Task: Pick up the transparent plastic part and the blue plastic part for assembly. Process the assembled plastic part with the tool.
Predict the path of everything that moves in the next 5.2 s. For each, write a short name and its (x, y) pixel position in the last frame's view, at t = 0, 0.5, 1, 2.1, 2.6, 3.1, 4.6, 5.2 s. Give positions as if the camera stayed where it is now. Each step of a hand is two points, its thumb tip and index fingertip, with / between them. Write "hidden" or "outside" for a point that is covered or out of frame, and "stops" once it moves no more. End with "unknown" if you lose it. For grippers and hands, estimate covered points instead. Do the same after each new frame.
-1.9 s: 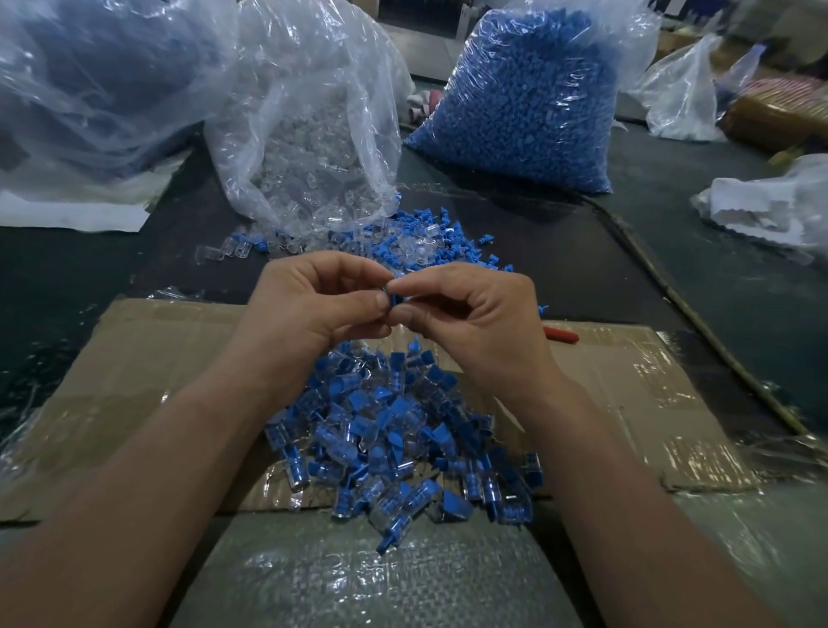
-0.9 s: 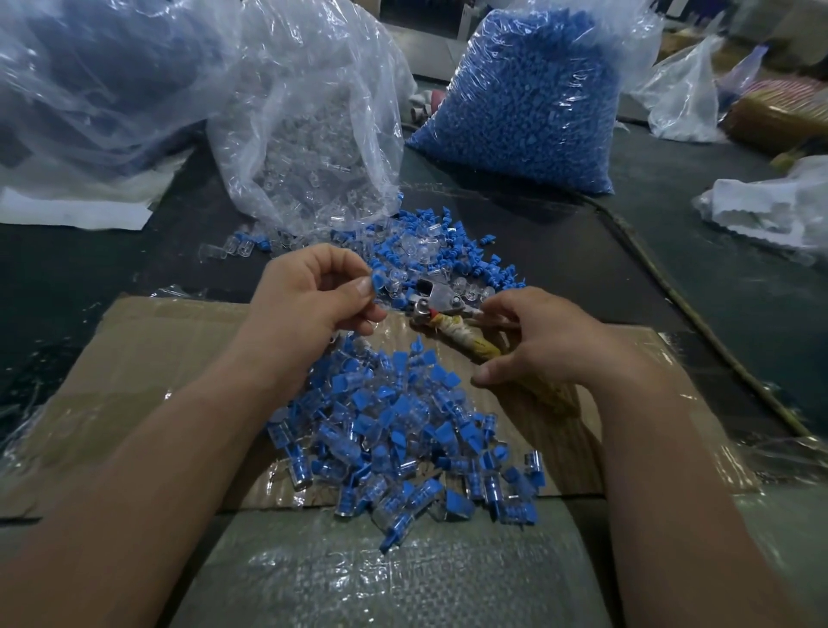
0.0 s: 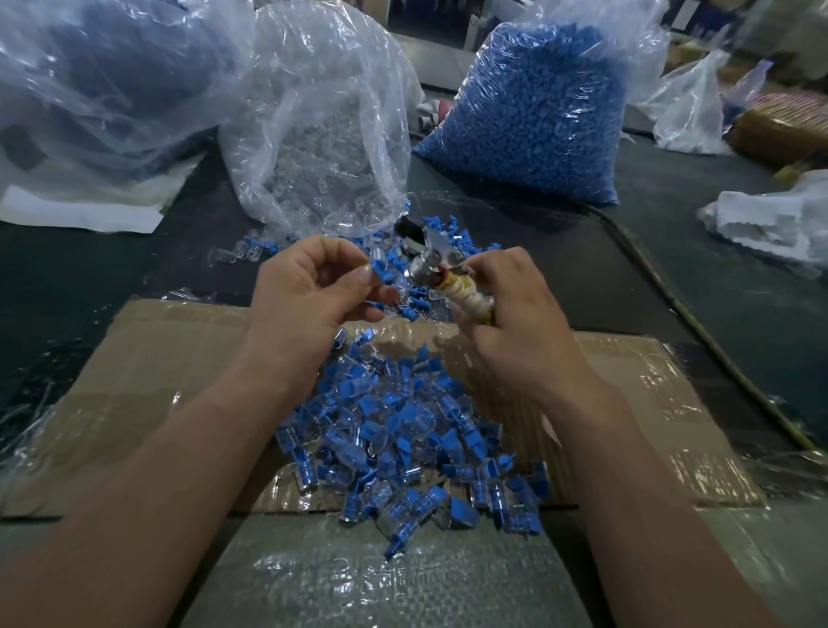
pliers with red and taped handles: (453, 280) (437, 293) (431, 299) (458, 337) (459, 343) (461, 340) (449, 343) (449, 343)
assembled blue and clear plastic part: (379, 269) (377, 266) (372, 269) (423, 353) hidden hidden hidden hidden
transparent plastic part: hidden hidden hidden hidden hidden hidden (361, 278) (343, 266)
left hand: (373, 273)/(373, 264) (371, 272)/(375, 262) (369, 272)/(371, 266) (421, 360)/(429, 346) (346, 275)/(353, 271) (340, 273)/(346, 254) (364, 286)/(371, 254) (354, 285)/(349, 251)
right hand: (453, 309)/(456, 272) (440, 323)/(446, 293) (428, 324)/(439, 318) (448, 370)/(460, 315) (449, 366)/(460, 309) (444, 333)/(461, 310) (450, 320)/(462, 308) (388, 258)/(391, 253)

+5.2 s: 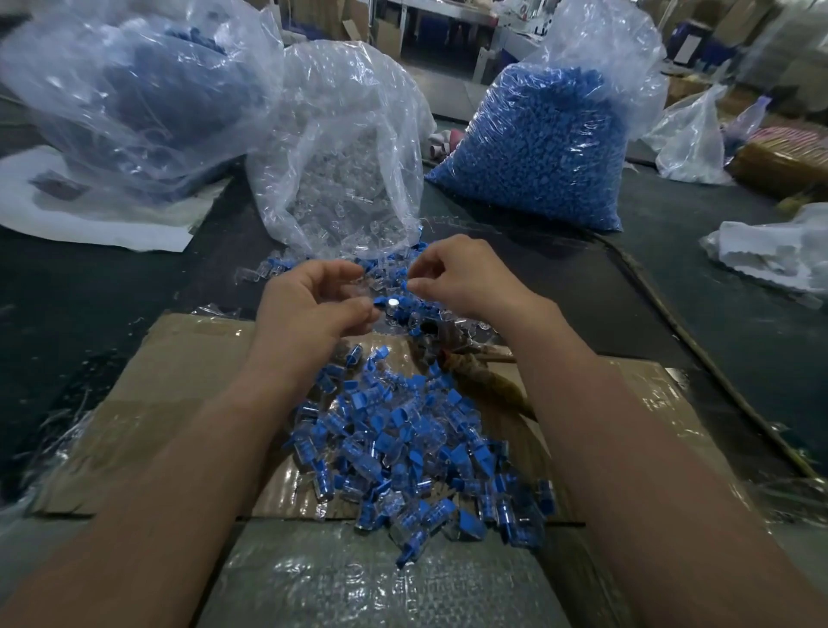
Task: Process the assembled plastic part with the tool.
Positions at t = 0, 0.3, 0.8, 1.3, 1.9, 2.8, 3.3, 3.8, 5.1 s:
transparent plastic part: (362, 287) (364, 289) (371, 290) (375, 283) (381, 294) (372, 286) (401, 312) (406, 314) (412, 333)
small blue plastic part: hidden hidden hidden hidden hidden hidden (419, 296) (412, 313) (417, 333)
left hand: (372, 305)/(369, 274) (374, 303)/(368, 275) (382, 308)/(374, 280) (378, 292)/(380, 267) (390, 312)/(384, 275) (382, 303)/(376, 274) (408, 334)/(414, 294) (409, 331)/(411, 311) (414, 341)/(414, 330)
right hand: (402, 280)/(404, 276) (386, 309)/(386, 296) (399, 287)/(396, 278) (391, 306)/(397, 294) (393, 310)/(395, 308) (393, 300)/(379, 294) (415, 310)/(424, 296) (409, 322)/(404, 293) (414, 344)/(408, 302)

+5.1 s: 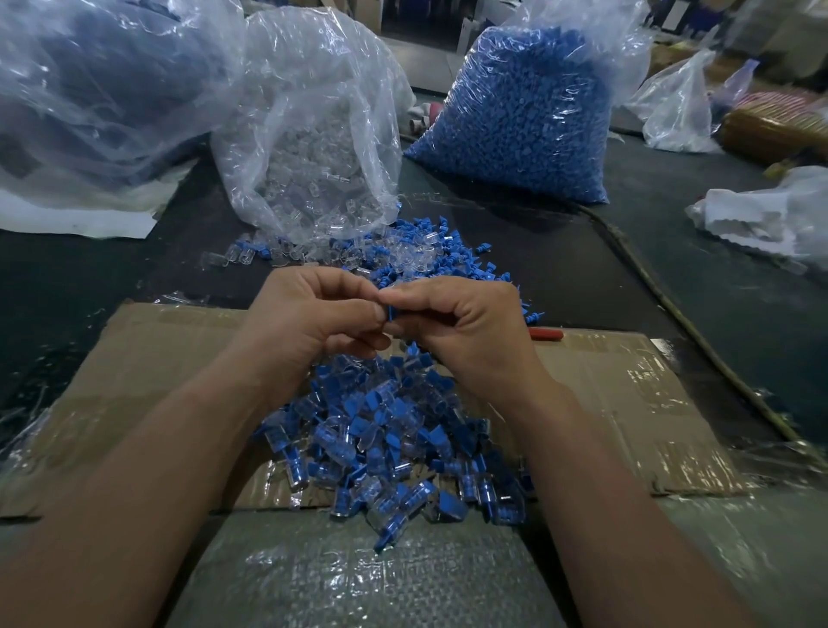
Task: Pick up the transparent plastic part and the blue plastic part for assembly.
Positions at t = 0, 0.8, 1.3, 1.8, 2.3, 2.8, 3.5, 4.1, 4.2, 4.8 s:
pliers with red and taped handles: (543, 334) (456, 343) (460, 279) (431, 296) (425, 300) (425, 304) (436, 308) (477, 343) (480, 345) (487, 353)
transparent plastic part: (386, 312) (368, 290) (358, 279) (361, 273) (360, 275) (358, 277) (345, 271) (416, 364) hidden hidden
small blue plastic part: (391, 312) (374, 286) (363, 274) (365, 269) (363, 271) (362, 273) (348, 269) (423, 361) hidden hidden
left hand: (386, 320)/(386, 309) (369, 296)/(367, 288) (359, 285)/(357, 278) (361, 276)/(360, 268) (358, 275)/(363, 271) (357, 279)/(361, 276) (342, 270)/(346, 264) (414, 374)/(427, 358) (399, 325)/(410, 322) (338, 294)/(332, 253)
right hand: (389, 324)/(381, 280) (452, 384)/(458, 311) (468, 309)/(463, 273) (428, 325)/(432, 289) (425, 330)/(429, 312) (432, 337)/(432, 323) (431, 342)/(430, 305) (476, 381)/(477, 312) (480, 386)/(480, 313) (476, 325)/(481, 308)

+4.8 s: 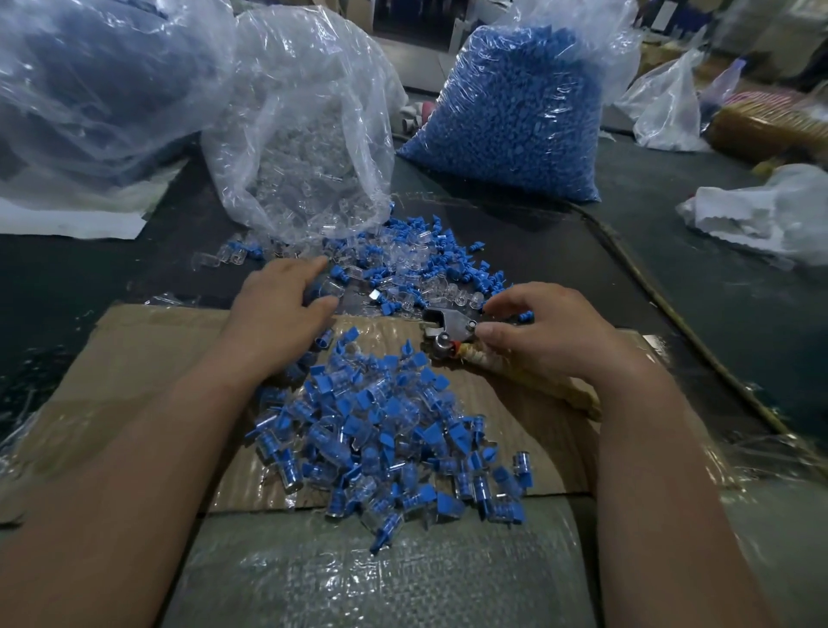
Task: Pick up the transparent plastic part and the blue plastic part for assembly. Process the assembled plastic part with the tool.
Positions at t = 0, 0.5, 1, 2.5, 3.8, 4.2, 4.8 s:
pliers with red and taped handles: (481, 350) (552, 333) stops
transparent plastic part: hidden hidden (389, 272) (378, 285) (391, 301) (394, 301) (386, 302)
left hand: (332, 293)/(325, 252) (319, 299)/(329, 279) (381, 291)/(389, 269) (370, 284)/(377, 274) (382, 301)/(396, 296) (389, 306)/(398, 297) (387, 306)/(385, 297)
right hand: (470, 323)/(475, 306) (465, 327)/(469, 310) (385, 307)/(395, 284) (396, 293)/(396, 280) (393, 315)/(393, 270) (394, 314)/(393, 276) (409, 304)/(414, 281)

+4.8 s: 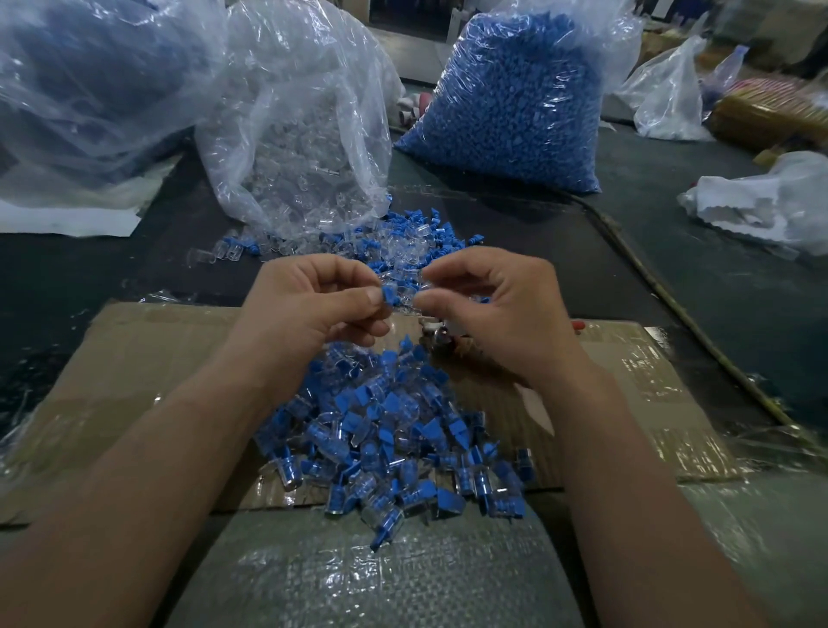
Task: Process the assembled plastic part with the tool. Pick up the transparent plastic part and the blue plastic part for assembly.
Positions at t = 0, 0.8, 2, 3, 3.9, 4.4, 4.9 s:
pliers with red and taped handles: (463, 344) (473, 330) (417, 287) (418, 291) (451, 317) (461, 341) (459, 343)
transparent plastic part: (383, 297) (358, 277) (359, 263) (358, 265) (358, 271) (411, 359) hidden
small blue plastic part: (389, 294) (365, 272) (362, 258) (361, 261) (394, 316) (418, 354) hidden
left hand: (385, 301)/(382, 292) (358, 281)/(358, 272) (362, 264)/(363, 252) (357, 263)/(359, 255) (360, 274)/(349, 262) (411, 366)/(423, 348) (380, 292)/(382, 291)
right hand: (407, 299)/(412, 275) (479, 354)/(476, 327) (430, 328)/(434, 308) (430, 331)/(431, 317) (455, 344)/(456, 318) (451, 379)/(455, 316) (441, 324)/(456, 309)

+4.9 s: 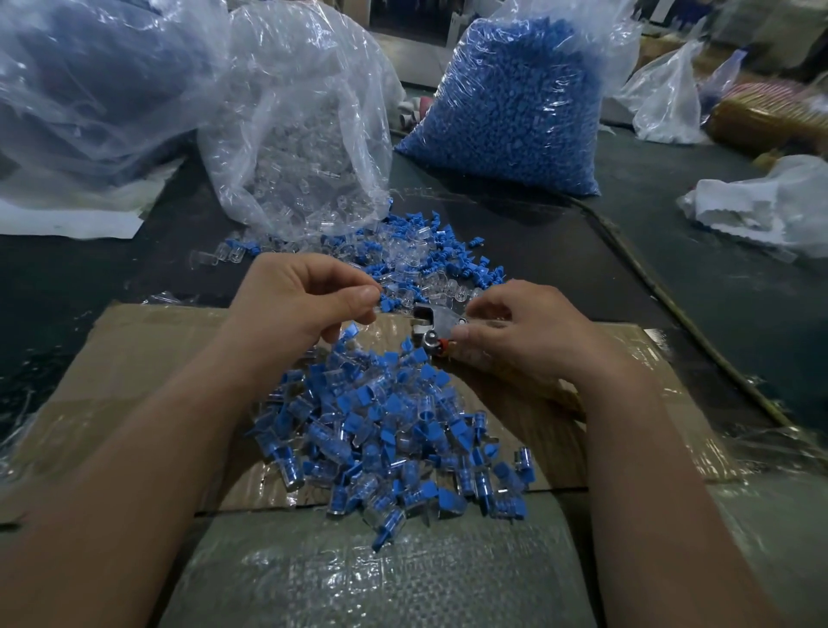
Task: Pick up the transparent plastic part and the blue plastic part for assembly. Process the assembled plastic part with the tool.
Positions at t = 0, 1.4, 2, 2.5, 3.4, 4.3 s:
pliers with red and taped handles: (459, 344) (544, 338) stops
transparent plastic part: hidden (358, 279) (382, 288) (384, 293) (369, 281) (374, 295)
small blue plastic part: hidden hidden (388, 273) (407, 271) (383, 281) (382, 292)
left hand: (381, 294)/(384, 292) (360, 280)/(363, 276) (393, 300)/(388, 287) (372, 295)/(394, 285) (393, 306)/(383, 267) (386, 307)/(391, 280)
right hand: (442, 326)/(457, 311) (382, 264)/(383, 259) (386, 287)/(399, 278) (403, 278)/(418, 273) (387, 289)/(378, 264) (375, 301)/(385, 292)

